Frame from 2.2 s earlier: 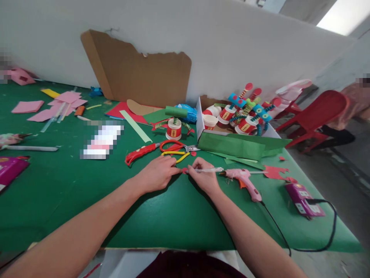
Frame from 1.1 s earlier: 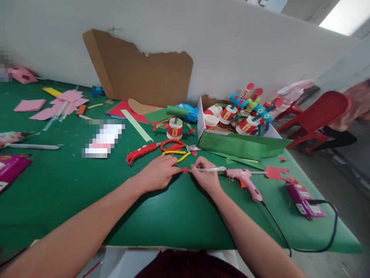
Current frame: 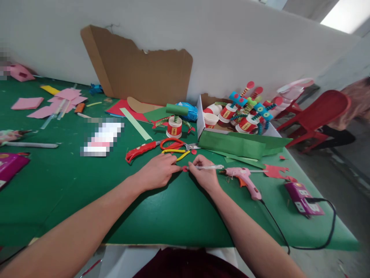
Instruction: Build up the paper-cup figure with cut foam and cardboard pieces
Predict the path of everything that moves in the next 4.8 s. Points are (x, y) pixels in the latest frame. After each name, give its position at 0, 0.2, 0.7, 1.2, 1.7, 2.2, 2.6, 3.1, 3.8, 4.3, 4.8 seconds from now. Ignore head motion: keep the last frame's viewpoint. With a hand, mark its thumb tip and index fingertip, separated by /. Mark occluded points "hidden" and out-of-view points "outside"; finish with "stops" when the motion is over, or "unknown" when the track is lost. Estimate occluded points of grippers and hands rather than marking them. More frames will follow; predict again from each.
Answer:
white pen: (208, 168) (208, 167) (209, 167) (209, 167) (210, 167) (207, 167) (210, 166) (214, 167) (235, 172) (206, 175) (194, 177)
small red foam circle: (194, 152) (194, 152) (194, 152) (194, 152) (194, 152) (194, 152) (194, 152) (194, 152) (198, 152) (194, 142) (189, 149)
left hand: (173, 170)/(179, 171) (173, 170)/(180, 171) (173, 171)/(180, 171) (173, 171)/(180, 172) (173, 171)/(179, 171) (173, 171)/(179, 171) (173, 171)/(181, 171) (172, 170)/(181, 172) (193, 152)/(191, 152) (192, 141)/(191, 141) (189, 148)/(186, 154)
right hand: (189, 163)/(194, 168) (190, 162)/(195, 168) (191, 162)/(196, 168) (191, 163)/(196, 168) (191, 162)/(196, 168) (188, 162)/(194, 168) (194, 160)/(199, 166) (197, 157)/(201, 162) (212, 150)/(205, 151) (200, 162)/(195, 152) (197, 154)/(192, 150)

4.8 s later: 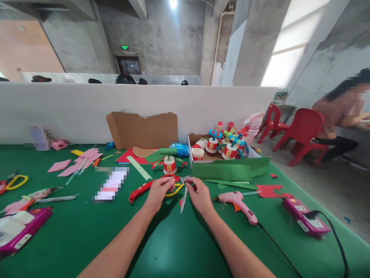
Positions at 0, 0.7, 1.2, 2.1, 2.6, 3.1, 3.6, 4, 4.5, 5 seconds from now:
white pen: (184, 199) (184, 199) (184, 199) (184, 199) (182, 197) (196, 188) (194, 192) (189, 192) (192, 193) (192, 196)
small red foam circle: (176, 179) (179, 180) (182, 185) (180, 186) (175, 201) stops
left hand: (177, 179)/(177, 185) (177, 183)/(181, 182) (174, 180)/(178, 179) (181, 185)/(179, 189) (174, 196)/(171, 205) (161, 206)/(172, 204) stops
right hand: (187, 184)/(183, 181) (180, 181)/(178, 185) (182, 182)/(180, 184) (181, 186)/(183, 189) (188, 194)/(183, 195) (187, 184)/(191, 186) (183, 187)/(184, 188) (178, 189)/(182, 194) (177, 190)/(181, 194) (178, 194)/(183, 198)

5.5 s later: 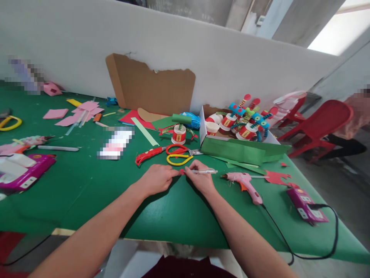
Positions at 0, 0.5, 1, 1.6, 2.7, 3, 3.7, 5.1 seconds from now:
white pen: (202, 171) (202, 171) (202, 172) (202, 172) (204, 179) (210, 183) stops
small red foam circle: (182, 172) (182, 172) (182, 172) (182, 172) (182, 171) (183, 170) (195, 161) (196, 161)
left hand: (170, 176)/(179, 175) (171, 176)/(181, 174) (171, 176)/(180, 175) (170, 176)/(179, 175) (180, 172)/(180, 173) (178, 172)/(179, 173) (196, 163)/(192, 160) (191, 162)/(198, 162)
right hand: (185, 167)/(190, 173) (185, 167)/(190, 172) (186, 168)/(191, 173) (186, 167)/(191, 173) (205, 166)/(194, 163) (202, 162)/(194, 161) (195, 163)/(196, 167) (222, 166)/(221, 156)

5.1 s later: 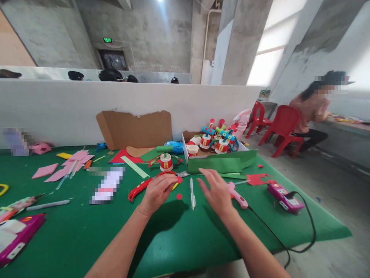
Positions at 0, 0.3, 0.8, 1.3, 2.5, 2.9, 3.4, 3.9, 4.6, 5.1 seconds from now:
small red foam circle: (179, 180) (178, 181) (176, 179) (178, 179) (177, 180) (177, 180) (177, 181) (177, 180) (174, 177) (169, 173)
pink hot glue gun: (235, 192) (229, 190) (226, 173) (207, 175) (204, 177) (204, 177) (204, 176) (204, 176) (208, 174) (220, 178)
left hand: (175, 182)/(181, 181) (174, 183)/(178, 183) (170, 181)/(176, 181) (171, 182)/(178, 181) (172, 183)/(178, 181) (172, 182)/(178, 181) (173, 183)/(179, 181) (173, 183)/(179, 181) (170, 179)/(174, 179) (164, 174)/(167, 174)
right hand: (202, 179)/(199, 171) (235, 194)/(238, 196) (226, 185)/(228, 180) (203, 183)/(203, 179) (203, 185)/(201, 184) (203, 185)/(200, 182) (203, 185)/(201, 184) (203, 186)/(202, 184) (206, 180)/(205, 181) (219, 176)/(223, 179)

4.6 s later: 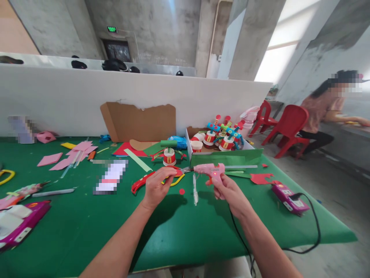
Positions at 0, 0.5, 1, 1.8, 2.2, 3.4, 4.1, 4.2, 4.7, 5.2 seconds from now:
small red foam circle: (179, 172) (174, 168) (166, 142) (172, 142) stops
pink hot glue gun: (213, 171) (224, 176) stops
left hand: (174, 174)/(179, 175) (168, 169)/(171, 169) (165, 143)/(164, 145) (170, 142)/(170, 145) (170, 143)/(170, 146) (170, 142)/(170, 145) (164, 138)/(165, 134) (168, 141)/(169, 135) (171, 145)/(173, 137) (171, 145)/(173, 137)
right hand: (211, 177)/(209, 178) (222, 173)/(226, 177) (181, 141)/(182, 144) (173, 142)/(178, 146) stops

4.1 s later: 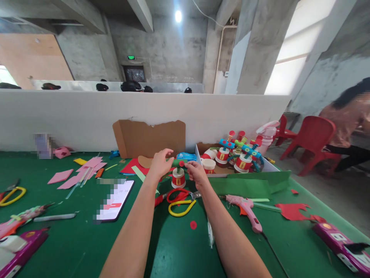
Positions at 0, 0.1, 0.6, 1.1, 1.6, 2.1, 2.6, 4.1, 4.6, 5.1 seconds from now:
small red foam circle: (194, 225) (194, 225) (194, 225) (194, 225) (194, 225) (194, 225) (194, 225) (189, 209) (190, 203) (190, 199)
left hand: (172, 158)/(173, 153) (177, 161)/(177, 154) (180, 165)/(182, 156) (179, 166)/(182, 156) (181, 162)/(181, 154) (182, 163)/(181, 155) (174, 155)/(170, 148) (188, 215)/(190, 215) (191, 205)/(190, 199) (189, 199)/(188, 202)
right hand: (184, 163)/(187, 164) (184, 163)/(188, 165) (182, 163)/(187, 165) (182, 163)/(187, 165) (183, 164)/(187, 165) (183, 164)/(188, 167) (187, 160)/(189, 165) (196, 197)/(197, 201) (190, 203)/(192, 205) (191, 201)/(193, 203)

